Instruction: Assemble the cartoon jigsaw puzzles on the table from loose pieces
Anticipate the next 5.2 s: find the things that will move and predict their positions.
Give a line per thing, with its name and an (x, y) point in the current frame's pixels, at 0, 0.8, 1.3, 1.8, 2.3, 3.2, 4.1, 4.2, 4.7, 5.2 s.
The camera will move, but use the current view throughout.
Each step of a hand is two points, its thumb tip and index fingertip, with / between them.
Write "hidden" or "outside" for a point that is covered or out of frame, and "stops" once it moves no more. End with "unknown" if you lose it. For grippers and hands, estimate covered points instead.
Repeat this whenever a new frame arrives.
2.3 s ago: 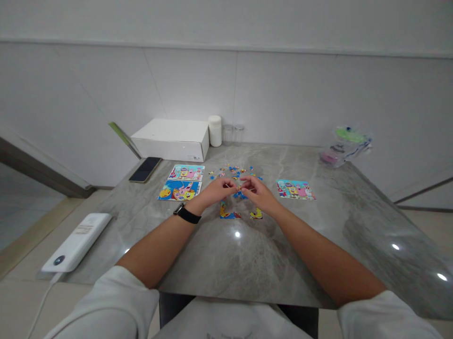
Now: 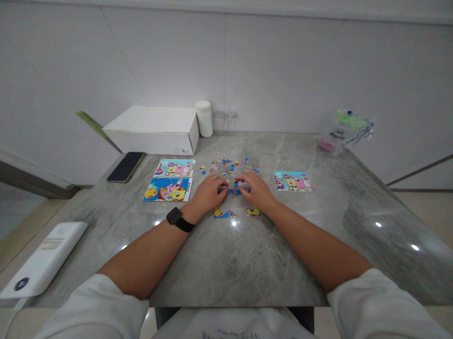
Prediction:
small jigsaw piece: (228, 186) (229, 191) (229, 189) (229, 190) (230, 191) (189, 154) (219, 156) (223, 157) (221, 161) hidden
left hand: (227, 189)/(228, 188) (226, 195)/(228, 192) (225, 195)/(228, 192) (228, 194)/(230, 192) (229, 194)/(231, 192) (189, 155)/(190, 152) (219, 159)/(223, 158) (220, 159)/(225, 157) (219, 162)/(222, 161) (216, 165)/(218, 164)
right hand: (239, 188)/(233, 181) (236, 195)/(230, 187) (235, 195)/(229, 186) (243, 188)/(237, 182) (249, 183)/(242, 178) (252, 179)/(246, 174) (251, 178)/(245, 173) stops

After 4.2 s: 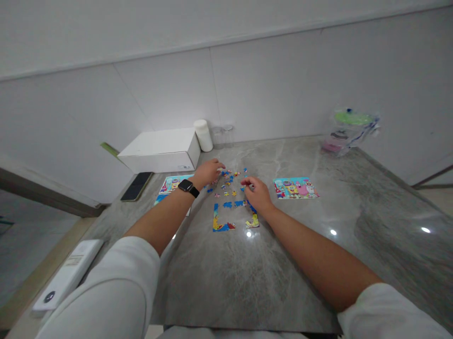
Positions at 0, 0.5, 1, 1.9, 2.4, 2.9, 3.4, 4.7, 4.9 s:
blue jigsaw piece: hidden hidden hidden hidden hidden hidden (231, 181) (229, 191) (228, 192)
left hand: (219, 172)/(224, 169) (218, 175)/(221, 173) (215, 178)/(218, 177) (214, 185)/(215, 184) (224, 183)/(226, 180) (219, 181)/(221, 180) (229, 184)/(230, 182) (225, 191)/(225, 192) (226, 193)/(226, 196)
right hand: (247, 189)/(241, 185) (247, 188)/(240, 186) (246, 189)/(239, 187) (244, 191)/(237, 190) (253, 180)/(247, 177) (249, 184)/(243, 182) (250, 183)/(244, 181) (230, 193)/(232, 189) (229, 195)/(231, 191)

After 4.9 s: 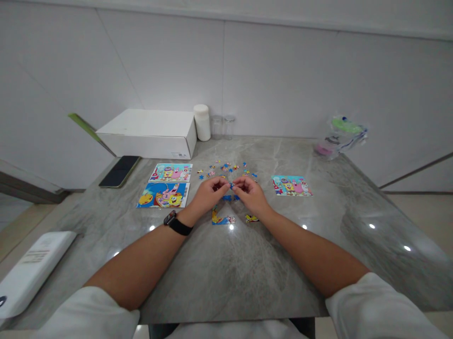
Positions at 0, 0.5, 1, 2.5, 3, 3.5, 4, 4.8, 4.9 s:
blue jigsaw piece: (231, 185) (225, 184) (220, 191) (223, 197) (223, 197) (218, 198) stops
left hand: (230, 186)/(228, 189) (225, 183)/(221, 189) (221, 190)/(219, 194) (220, 196)/(219, 195) (221, 194)/(219, 195) (215, 201)/(213, 199) stops
right hand: (232, 188)/(234, 184) (236, 187)/(234, 183) (231, 191)/(225, 187) (229, 200)/(228, 200) (228, 200)/(228, 200) (228, 200)/(227, 199) stops

